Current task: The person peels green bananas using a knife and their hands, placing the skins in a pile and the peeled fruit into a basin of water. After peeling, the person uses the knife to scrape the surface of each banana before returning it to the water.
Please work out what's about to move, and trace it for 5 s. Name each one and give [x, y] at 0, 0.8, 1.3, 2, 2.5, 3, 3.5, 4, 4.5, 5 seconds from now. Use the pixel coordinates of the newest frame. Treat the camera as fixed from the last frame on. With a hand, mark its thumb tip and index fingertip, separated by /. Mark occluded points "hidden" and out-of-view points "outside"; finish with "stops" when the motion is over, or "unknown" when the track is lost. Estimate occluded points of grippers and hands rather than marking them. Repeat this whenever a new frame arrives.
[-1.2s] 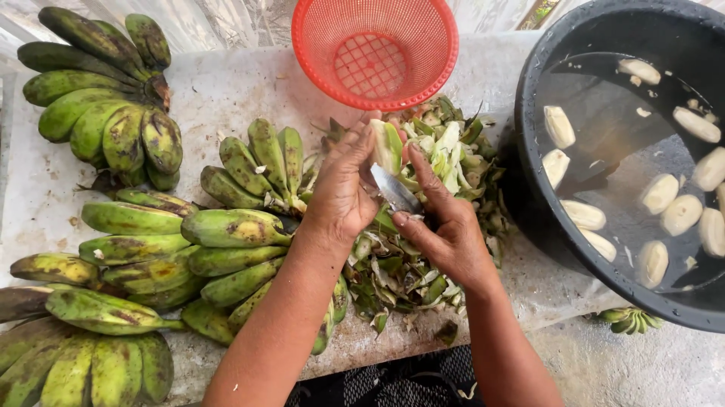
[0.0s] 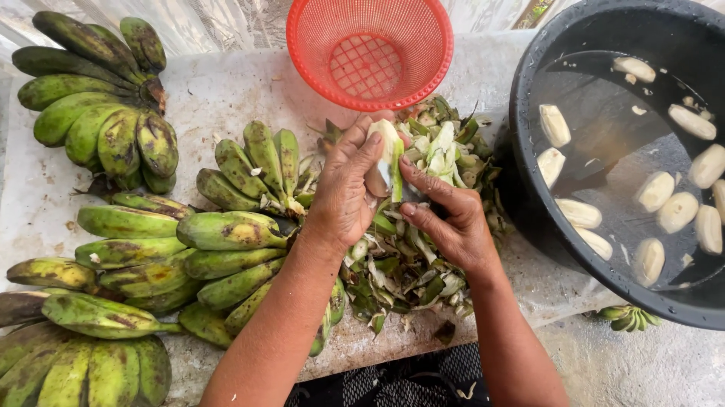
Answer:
banana with pale flesh: [386, 153] [383, 165] [388, 175] [374, 155] [383, 157] [352, 141] [383, 159] [380, 154] [376, 155] [382, 162]
knife: [410, 196] [405, 204] [449, 222] [476, 217] [430, 236] [432, 233] [430, 155] [394, 199] [382, 199] [427, 158]
strip of green banana peel: hidden [383, 177] [426, 175] hidden hidden hidden hidden hidden hidden hidden
left hand: [372, 134]/[389, 116] [369, 135]/[394, 122] [382, 141]/[415, 134] [358, 122]/[392, 119] [356, 122]/[401, 118] [322, 109]/[364, 97] [372, 130]/[396, 122] [362, 120]/[394, 123] [366, 122]/[392, 119] [383, 141]/[389, 119]
right hand: [403, 213]/[405, 170] [391, 225]/[402, 152] [430, 189]/[424, 143] [502, 203]/[449, 139] [451, 222]/[410, 166] [437, 220]/[412, 174] [426, 162]/[428, 164] [398, 207]/[398, 206] [383, 211]/[398, 204] [424, 167]/[430, 170]

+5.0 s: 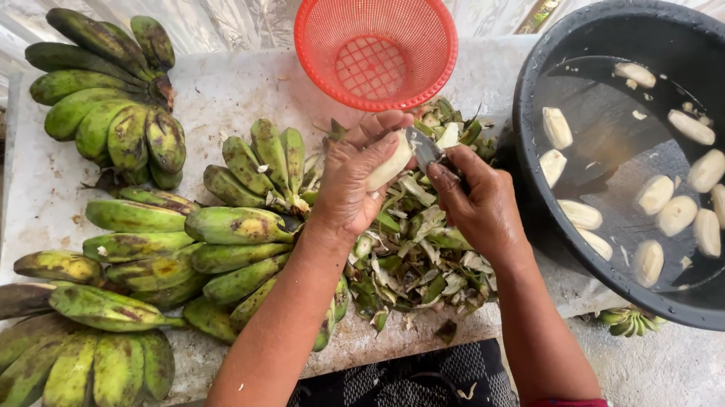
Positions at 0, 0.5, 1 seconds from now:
knife: [433, 158] [434, 160] [426, 174]
left hand: [390, 140]/[396, 119] [380, 132]/[392, 107] [373, 135]/[380, 87]
right hand: [430, 167]/[435, 170] [433, 170]/[436, 174] [427, 187]/[427, 192]

